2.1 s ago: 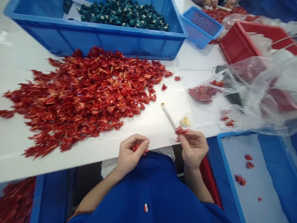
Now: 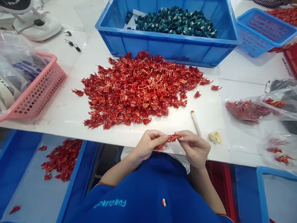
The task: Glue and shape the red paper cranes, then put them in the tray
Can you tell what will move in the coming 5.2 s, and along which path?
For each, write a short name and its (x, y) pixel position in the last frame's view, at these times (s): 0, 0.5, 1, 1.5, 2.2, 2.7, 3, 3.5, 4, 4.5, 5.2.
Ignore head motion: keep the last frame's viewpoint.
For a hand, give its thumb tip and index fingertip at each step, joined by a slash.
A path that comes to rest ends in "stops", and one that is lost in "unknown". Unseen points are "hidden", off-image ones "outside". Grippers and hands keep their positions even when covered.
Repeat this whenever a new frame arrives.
small bunch of red paper cranes: (159, 147) (159, 145) (160, 148) (161, 153) (157, 144) (149, 144) (145, 143) (137, 143) (150, 139) (157, 143) (159, 150)
red paper crane: (173, 138) (175, 138) (175, 140) (175, 141) (173, 137) (173, 142) (162, 139) (146, 131) hidden hidden hidden
red paper crane: hidden hidden hidden hidden hidden hidden hidden hidden (173, 126) (170, 133) (172, 139)
left hand: (172, 135)/(168, 144) (176, 142)/(168, 144) (177, 145)/(171, 147) (176, 143)/(171, 147) (172, 141)/(168, 143) (166, 142)/(168, 145) (157, 139)/(158, 143) (144, 130)/(144, 125) (158, 134)/(157, 136) (172, 137)/(166, 141) (169, 136)/(166, 144)
right hand: (179, 137)/(179, 141) (180, 143)/(181, 140) (176, 141)/(179, 143) (176, 143)/(178, 146) (173, 143)/(175, 140) (170, 147)/(180, 143) (162, 143)/(170, 138) (164, 120)/(162, 117) (174, 128)/(178, 124) (173, 135)/(174, 134) (172, 143)/(177, 141)

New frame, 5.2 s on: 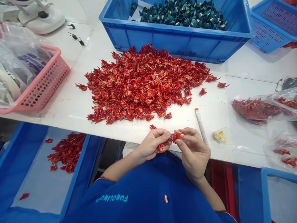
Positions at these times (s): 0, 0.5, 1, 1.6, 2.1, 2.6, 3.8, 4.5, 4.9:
white-handled glue brush: (202, 131) (202, 131) (202, 131) (202, 131) (202, 131) (202, 131) (200, 123) (218, 141) (211, 160)
small bunch of red paper cranes: (161, 147) (157, 141) (148, 143) (56, 149) hidden hidden hidden hidden hidden
red paper crane: (176, 136) (173, 135) (164, 135) hidden hidden hidden hidden hidden hidden
red paper crane: (153, 127) (153, 127) (153, 127) (152, 127) (159, 125) (164, 130) (165, 130) stops
left hand: (173, 133)/(169, 141) (171, 136)/(168, 140) (161, 138)/(160, 139) (66, 144)/(63, 146) (76, 131)/(75, 132) (163, 133)/(161, 139) (164, 132)/(162, 138) (165, 131)/(162, 137) (164, 132)/(164, 136)
right hand: (176, 140)/(180, 138) (173, 140)/(176, 137) (162, 140)/(174, 136) (153, 131)/(153, 126) (164, 127)/(162, 123) (165, 135)/(166, 130) (195, 123)/(197, 121) (219, 138)/(223, 128) (191, 137)/(190, 137)

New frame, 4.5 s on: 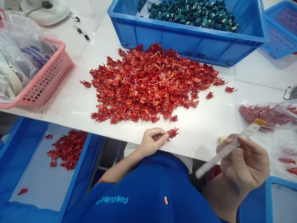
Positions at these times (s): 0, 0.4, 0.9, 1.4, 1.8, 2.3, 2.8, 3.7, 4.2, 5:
white-handled glue brush: (230, 149) (223, 169) (215, 171) (214, 178) (214, 178) (215, 178) (212, 182) (210, 161) (211, 133) (207, 140)
red paper crane: (173, 133) (174, 133) (174, 133) (174, 134) (174, 134) (175, 135) (175, 136) (173, 135) (176, 140) (162, 138)
left hand: (173, 135)/(168, 141) (171, 135)/(170, 140) (171, 137)/(171, 141) (171, 137)/(171, 142) (172, 137)/(171, 142) (174, 137)/(170, 142) (172, 138)/(172, 142) (172, 137)/(169, 142) (170, 139)/(173, 142) (160, 137)/(157, 144)
right hand: (232, 146)/(237, 137) (202, 143)/(200, 143) (178, 140)/(182, 151) (178, 141)/(182, 154) (177, 141)/(182, 152) (182, 145)/(186, 156) (178, 143)/(181, 155) (195, 141)/(204, 134) (206, 135)/(209, 124) (184, 127)/(185, 118)

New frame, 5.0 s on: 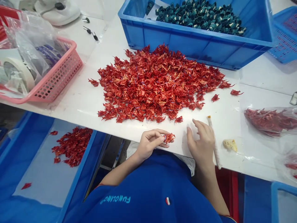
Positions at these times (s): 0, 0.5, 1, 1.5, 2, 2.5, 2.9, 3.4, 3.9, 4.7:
red paper crane: (169, 138) (162, 134) (163, 137) (164, 141) (165, 146) hidden hidden hidden hidden hidden
red paper crane: (179, 120) (180, 128) (181, 137) (181, 137) (182, 140) (179, 139) (160, 129) (159, 137) (161, 139) (162, 145)
red paper crane: hidden hidden hidden hidden hidden hidden (171, 116) (178, 131) (178, 135) (181, 141)
left hand: (167, 137)/(163, 144) (165, 133)/(164, 130) (179, 138)/(174, 142) (181, 139)/(174, 144) (177, 140)/(176, 144) (173, 141)/(175, 144) (158, 127)/(155, 132) (167, 132)/(164, 131) (177, 138)/(172, 141) (178, 140)/(175, 143)
right hand: (189, 128)/(191, 119) (177, 132)/(179, 125) (183, 140)/(177, 135) (179, 142)/(182, 139) (180, 144)/(184, 143) (177, 144)/(192, 143) (173, 123)/(173, 116) (178, 133)/(180, 132) (184, 139)/(189, 135) (178, 145)/(183, 145)

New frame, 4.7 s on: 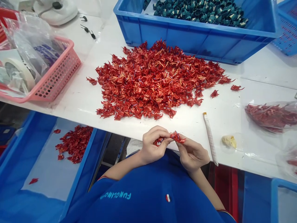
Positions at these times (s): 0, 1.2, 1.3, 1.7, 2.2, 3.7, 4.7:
red paper crane: (158, 141) (158, 136) (159, 136) (159, 136) (162, 136) (160, 136) (160, 138)
red paper crane: (177, 137) (175, 133) (175, 132) (176, 133) outside hidden hidden
right hand: (175, 142)/(179, 141) (187, 131)/(188, 133) (198, 127)/(199, 128) (189, 131)/(192, 124) outside (188, 128)/(182, 128) (174, 139)/(184, 136)

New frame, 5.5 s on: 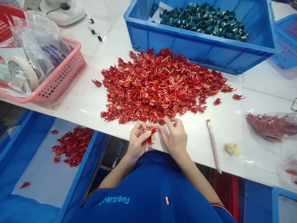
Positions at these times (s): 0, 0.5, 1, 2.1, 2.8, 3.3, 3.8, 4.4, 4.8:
white-handled glue brush: (214, 146) (214, 146) (214, 146) (214, 146) (211, 136) outside outside (290, 176) (245, 188)
red paper crane: (152, 129) (154, 136) (160, 140) hidden hidden hidden hidden hidden hidden
red paper crane: (162, 121) (175, 134) (176, 134) (180, 138) (180, 136) (183, 136) stops
left hand: (151, 129)/(144, 130) (163, 132)/(164, 129) (175, 137)/(171, 141) (177, 141)/(176, 143) (180, 139)/(175, 144) (181, 138)/(177, 144) (181, 138)/(179, 143) (181, 139)/(180, 144) (181, 140)/(181, 144)
right hand: (161, 125)/(163, 120) (175, 132)/(174, 132) (188, 136)/(182, 140) (178, 143)/(188, 142) (212, 138)/(210, 133) outside (266, 156)/(252, 157) (270, 156)/(258, 158) (201, 149)/(199, 153)

